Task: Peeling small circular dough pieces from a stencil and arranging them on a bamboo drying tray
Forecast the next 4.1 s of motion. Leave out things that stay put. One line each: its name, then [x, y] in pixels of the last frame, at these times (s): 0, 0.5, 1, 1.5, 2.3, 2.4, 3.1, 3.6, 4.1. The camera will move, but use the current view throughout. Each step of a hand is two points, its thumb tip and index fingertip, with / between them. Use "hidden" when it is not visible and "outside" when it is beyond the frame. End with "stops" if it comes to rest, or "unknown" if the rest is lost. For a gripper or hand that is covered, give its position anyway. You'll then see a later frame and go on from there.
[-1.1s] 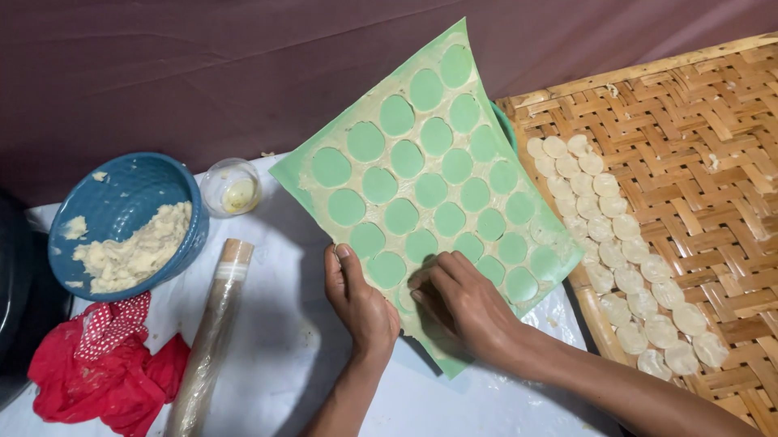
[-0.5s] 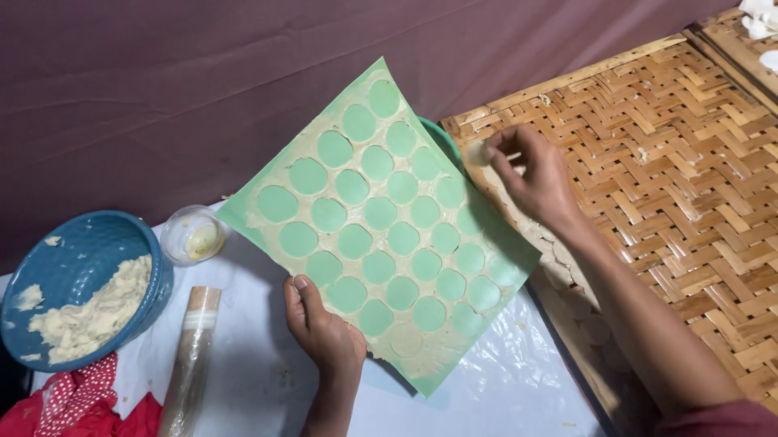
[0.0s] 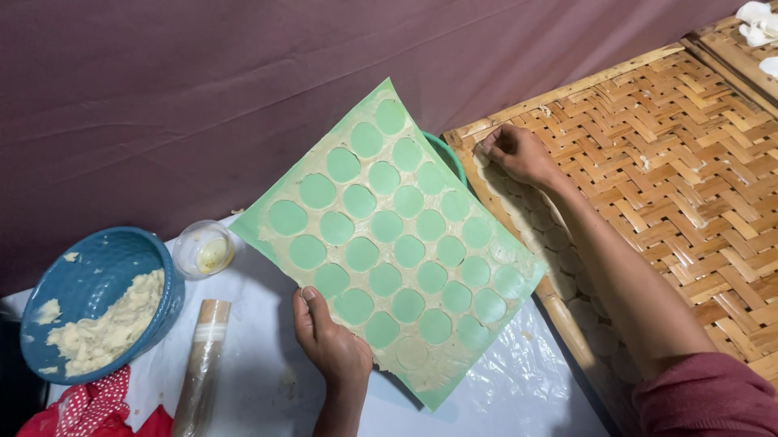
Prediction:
green stencil sheet with dough: [387, 243] [389, 243] [381, 242] [379, 239] [387, 240] [389, 242] [395, 246] [389, 244] [307, 323]
small round dough piece: [412, 353] [412, 353] [412, 353] [408, 349] [430, 320] [464, 246] [501, 153] [495, 157] [493, 161]
left hand: [308, 293]/[328, 296] [310, 291]/[330, 290] [302, 292]/[317, 281] [301, 293]/[322, 297] [312, 291]/[331, 298] [314, 292]/[333, 296] [316, 291]/[336, 291] [309, 291]/[329, 297] [224, 409]/[233, 390]
right hand: [492, 152]/[490, 150] [497, 152]/[487, 151] [471, 241]/[462, 231] [423, 362]/[403, 334] [445, 324]/[442, 316] [483, 248]/[479, 237] [503, 152]/[505, 150] [516, 147]/[521, 140] [476, 240]/[467, 235]

